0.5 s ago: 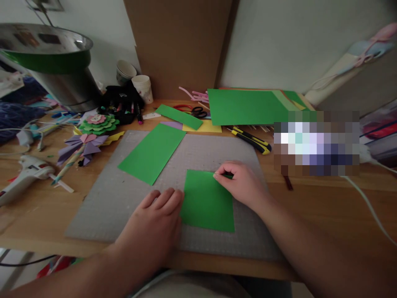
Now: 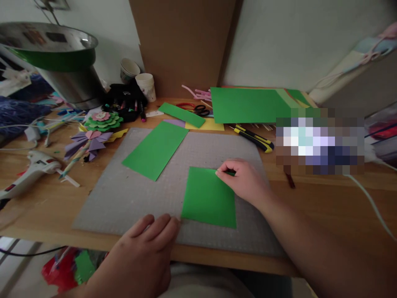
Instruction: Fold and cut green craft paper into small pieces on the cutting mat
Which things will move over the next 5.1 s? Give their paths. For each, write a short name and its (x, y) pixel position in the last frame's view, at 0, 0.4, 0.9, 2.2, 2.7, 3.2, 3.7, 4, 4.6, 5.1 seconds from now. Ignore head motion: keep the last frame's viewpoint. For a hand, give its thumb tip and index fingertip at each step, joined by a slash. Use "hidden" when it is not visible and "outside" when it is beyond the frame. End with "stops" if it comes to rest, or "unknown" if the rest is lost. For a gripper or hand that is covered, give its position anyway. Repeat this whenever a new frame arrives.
green paper piece: (210, 197) (209, 195) (190, 216) (191, 168) (183, 174) (189, 171) (190, 162) (185, 150) (195, 173) (193, 193)
left hand: (168, 249)/(177, 241) (185, 191)/(181, 166) (198, 185)/(197, 190) (173, 149)/(167, 155) (167, 140)/(182, 161) (177, 155)/(168, 133) (154, 131)/(168, 135) (161, 135)/(171, 137) (183, 159)/(186, 158) (183, 166)/(182, 159)
right hand: (220, 172)/(221, 179) (220, 169)/(222, 175) (213, 179)/(210, 181) (216, 156)/(215, 163) (207, 162)/(205, 158) (213, 157)/(210, 150) (220, 151)/(219, 146) (215, 154)/(217, 142) (210, 162)/(206, 159) (218, 173)/(206, 165)

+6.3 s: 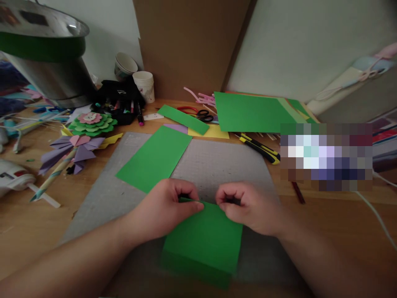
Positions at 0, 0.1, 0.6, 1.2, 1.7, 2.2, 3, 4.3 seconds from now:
green paper piece: (203, 240) (200, 234) (203, 214) (197, 253) (215, 225) (226, 198) (201, 171) (214, 196)
left hand: (204, 206)/(198, 212) (201, 200)/(194, 207) (194, 184)/(186, 192) (193, 212)/(194, 219) (179, 199)/(179, 203) (177, 172)/(176, 177) unknown
right hand: (226, 209)/(225, 212) (227, 205)/(228, 208) (227, 174)/(221, 182) (203, 211)/(205, 220) (223, 188)/(227, 197) (237, 169)/(240, 175) (233, 180)/(221, 172) (233, 174)/(233, 173)

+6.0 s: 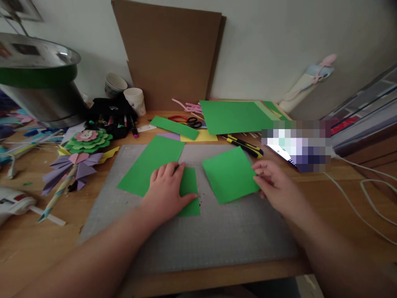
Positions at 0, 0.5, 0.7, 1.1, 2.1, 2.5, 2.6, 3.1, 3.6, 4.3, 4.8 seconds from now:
green paper piece: (188, 190) (190, 213) (206, 213) (220, 168) (224, 165) stops
small green paper square: (231, 175) (212, 156) (210, 158) (204, 158) stops
long green paper sheet: (152, 163) (152, 163) (152, 163) (146, 163) (176, 165) (226, 199) (202, 225) (168, 219) (161, 191) (165, 200) (163, 201)
left hand: (195, 193)/(186, 165) (194, 200)/(184, 185) (195, 188)/(193, 190) (174, 172)/(169, 161) (163, 177)/(168, 173) (160, 177)/(168, 178) (150, 183)/(162, 180) (144, 248)/(153, 245) (146, 213)/(142, 227) (144, 267)/(154, 251) (150, 272)/(161, 251)
right hand: (253, 176)/(252, 169) (229, 159)/(227, 154) (223, 162)/(223, 156) (221, 163)/(220, 154) (222, 168)/(208, 156) (226, 192)/(209, 186) (218, 219)/(197, 205) (203, 223)/(182, 214) (167, 222)/(148, 207) (174, 230)/(155, 214) (174, 234)/(156, 216)

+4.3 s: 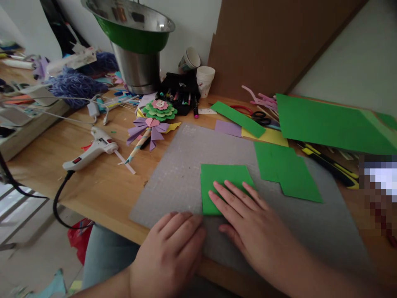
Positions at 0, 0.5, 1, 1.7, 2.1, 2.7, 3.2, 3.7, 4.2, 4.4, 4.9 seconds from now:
long green paper sheet: (226, 186) (224, 186) (224, 186) (224, 186) (223, 186) (226, 186) (223, 184) (280, 227) (253, 169) (252, 187) (243, 160)
left hand: (199, 240)/(209, 229) (202, 246)/(212, 233) (201, 247)/(212, 232) (195, 246)/(206, 234) (194, 239)/(203, 230) (199, 239)/(210, 216) (193, 231)/(209, 208) (261, 181)/(239, 188) (244, 167)/(233, 163) (242, 182)/(238, 178) (236, 165)/(228, 164)
right hand: (224, 219)/(209, 195) (222, 222)/(209, 197) (221, 224)/(208, 198) (219, 223)/(204, 200) (218, 224)/(204, 199) (221, 228)/(206, 202) (233, 209)/(209, 194) (283, 199)/(259, 173) (265, 174)/(260, 176) (266, 177)/(259, 181) (249, 183)/(247, 194)

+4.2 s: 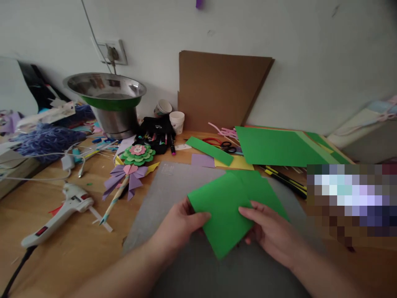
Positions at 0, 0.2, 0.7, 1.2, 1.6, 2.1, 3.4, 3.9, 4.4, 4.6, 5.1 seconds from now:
long green paper sheet: (221, 212) (225, 232) (215, 203) (216, 202) (216, 203) (216, 203) (216, 200) stops
left hand: (214, 211)/(209, 204) (217, 225)/(215, 218) (210, 206)/(206, 203) (216, 214)/(212, 208) (217, 215)/(214, 210) (216, 214)/(212, 210) (212, 211)/(209, 205) (213, 211)/(211, 205) (213, 209)/(212, 206) (213, 209)/(210, 206) (213, 210)/(208, 207)
right hand: (236, 210)/(234, 211) (238, 213)/(235, 216) (225, 222)/(227, 233) (227, 223)/(227, 233) stops

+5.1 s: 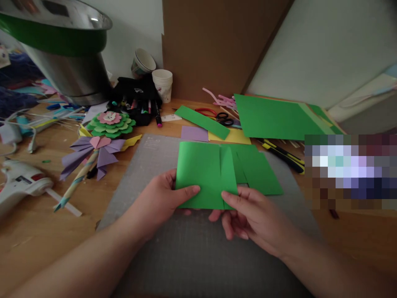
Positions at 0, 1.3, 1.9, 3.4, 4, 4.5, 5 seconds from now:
long green paper sheet: (205, 175) (205, 185) (205, 188) (212, 196) (199, 204) (208, 212) (211, 204)
left hand: (204, 188)/(198, 185) (204, 186)/(203, 179) (201, 183)/(204, 178) (214, 229)/(215, 236) (159, 162)/(153, 163) (194, 180)/(179, 186) (199, 184)/(199, 185)
right hand: (219, 193)/(219, 208) (213, 206)/(221, 225) (216, 208)/(223, 227) (229, 203)/(249, 229) (284, 174)/(241, 170) (224, 197)/(220, 188) (228, 195)/(222, 181)

